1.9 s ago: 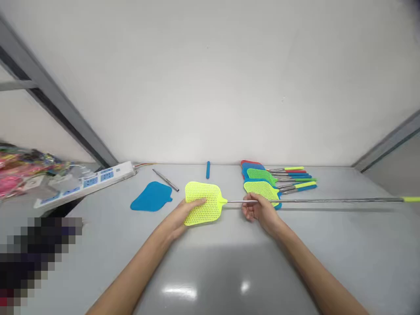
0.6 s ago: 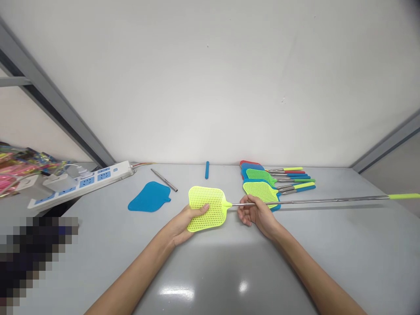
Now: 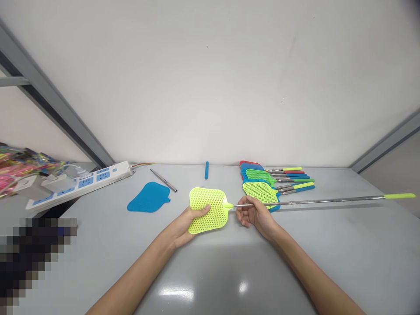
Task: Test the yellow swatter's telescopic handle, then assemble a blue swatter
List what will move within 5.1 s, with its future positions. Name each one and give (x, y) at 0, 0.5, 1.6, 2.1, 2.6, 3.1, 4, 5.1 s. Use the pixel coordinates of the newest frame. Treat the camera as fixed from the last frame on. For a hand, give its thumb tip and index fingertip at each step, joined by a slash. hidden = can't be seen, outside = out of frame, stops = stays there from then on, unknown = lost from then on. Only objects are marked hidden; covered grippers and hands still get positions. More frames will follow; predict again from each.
left hand: (210, 208)/(217, 203) (212, 209)/(218, 200) (214, 210)/(220, 200) (216, 210)/(222, 202) (217, 212)/(224, 204) (217, 213)/(225, 203) (216, 209)/(221, 199) (209, 203)/(213, 195)
right hand: (247, 196)/(242, 206) (247, 196)/(241, 206) (245, 198)/(239, 208) (245, 198)/(242, 217) (244, 199)/(247, 220) (244, 199)/(245, 221) (244, 196)/(238, 213) (289, 180)/(282, 189)

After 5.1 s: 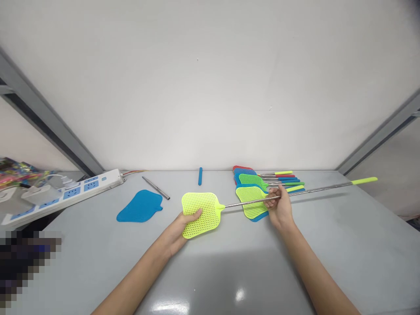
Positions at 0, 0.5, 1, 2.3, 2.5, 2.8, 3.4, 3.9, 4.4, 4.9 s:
right hand: (280, 185)/(273, 193) (289, 186)/(289, 193) (283, 194)/(288, 205) (274, 198)/(277, 209) (272, 199)/(274, 210) (271, 198)/(272, 210) (268, 199)/(268, 209) (264, 198)/(265, 205) (269, 190)/(268, 202) (265, 198)/(264, 207)

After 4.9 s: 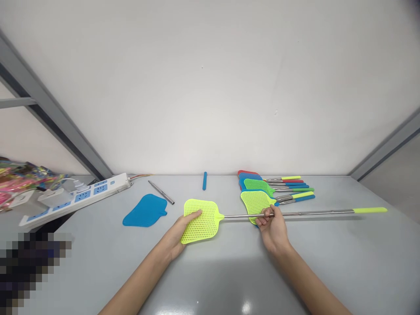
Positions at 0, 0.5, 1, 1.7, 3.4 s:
left hand: (202, 212)/(207, 213) (201, 211)/(207, 211) (203, 215)/(211, 214) (204, 221)/(211, 214) unknown

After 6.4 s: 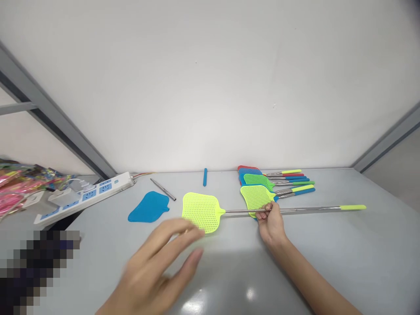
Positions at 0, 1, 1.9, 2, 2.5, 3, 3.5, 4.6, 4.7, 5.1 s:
yellow telescopic fly swatter: (206, 213) (195, 236) (193, 243) (193, 242) (192, 242) (191, 238) (191, 223) (188, 237) stops
right hand: (268, 203)/(271, 210) (263, 204)/(262, 217) (258, 215)/(253, 231) (257, 217)/(252, 232) (250, 214)/(246, 228) (245, 212)/(240, 222) (247, 208)/(241, 219) (242, 208)/(235, 221) (241, 208)/(235, 221) (237, 212)/(232, 226)

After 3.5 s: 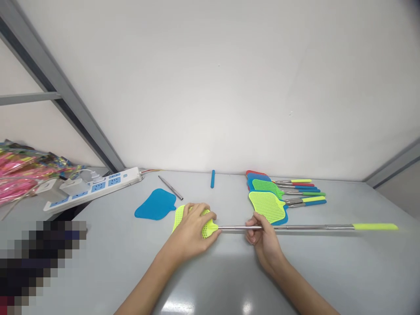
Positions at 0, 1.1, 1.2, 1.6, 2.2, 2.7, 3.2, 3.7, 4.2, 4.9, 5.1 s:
yellow telescopic fly swatter: (199, 224) (196, 239) (196, 239) (195, 237) (197, 239) (198, 241) (214, 220) (215, 211) (219, 210) stops
left hand: (218, 231)/(217, 226) (221, 235)/(212, 242) (221, 235)/(212, 242) (220, 237)/(214, 243) (223, 239)/(218, 248) (227, 238)/(222, 245) (220, 233)/(233, 211) (201, 227)/(225, 205) (203, 222)/(211, 195) (208, 210)/(200, 194) (205, 208)/(201, 198)
right hand: (257, 214)/(251, 225) (252, 213)/(245, 226) (252, 213)/(245, 226) (248, 217)/(241, 232) (243, 221)/(240, 237) (246, 218)/(241, 234) (257, 211)/(253, 220) (260, 210)/(250, 218) stops

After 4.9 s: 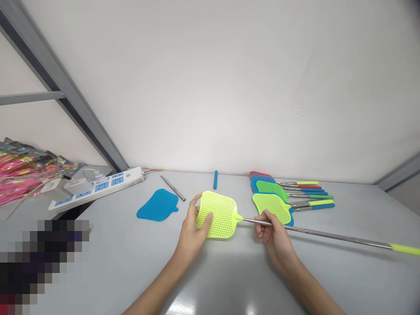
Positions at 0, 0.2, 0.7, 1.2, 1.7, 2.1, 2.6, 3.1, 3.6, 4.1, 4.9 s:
yellow telescopic fly swatter: (222, 216) (221, 215) (223, 219) (223, 219) (220, 234) (219, 230) (223, 226) (221, 231) (223, 237) (224, 232) (209, 219)
left hand: (211, 212)/(203, 196) (208, 210)/(204, 199) (212, 210)/(216, 205) (217, 213)/(220, 213) (207, 208)/(224, 210) (205, 207)/(220, 203) (199, 204)/(205, 200) (208, 210)/(214, 211) (212, 216)/(215, 218) (212, 215)/(217, 215) (199, 200)/(202, 201)
right hand: (267, 211)/(258, 221) (267, 211)/(257, 220) (267, 211)/(259, 221) (268, 210)/(260, 220) (266, 211)/(265, 228) (267, 211)/(264, 226) (270, 210)/(264, 223) (267, 210)/(262, 224) (265, 212)/(261, 227) (265, 210)/(261, 225) (296, 200)/(289, 208)

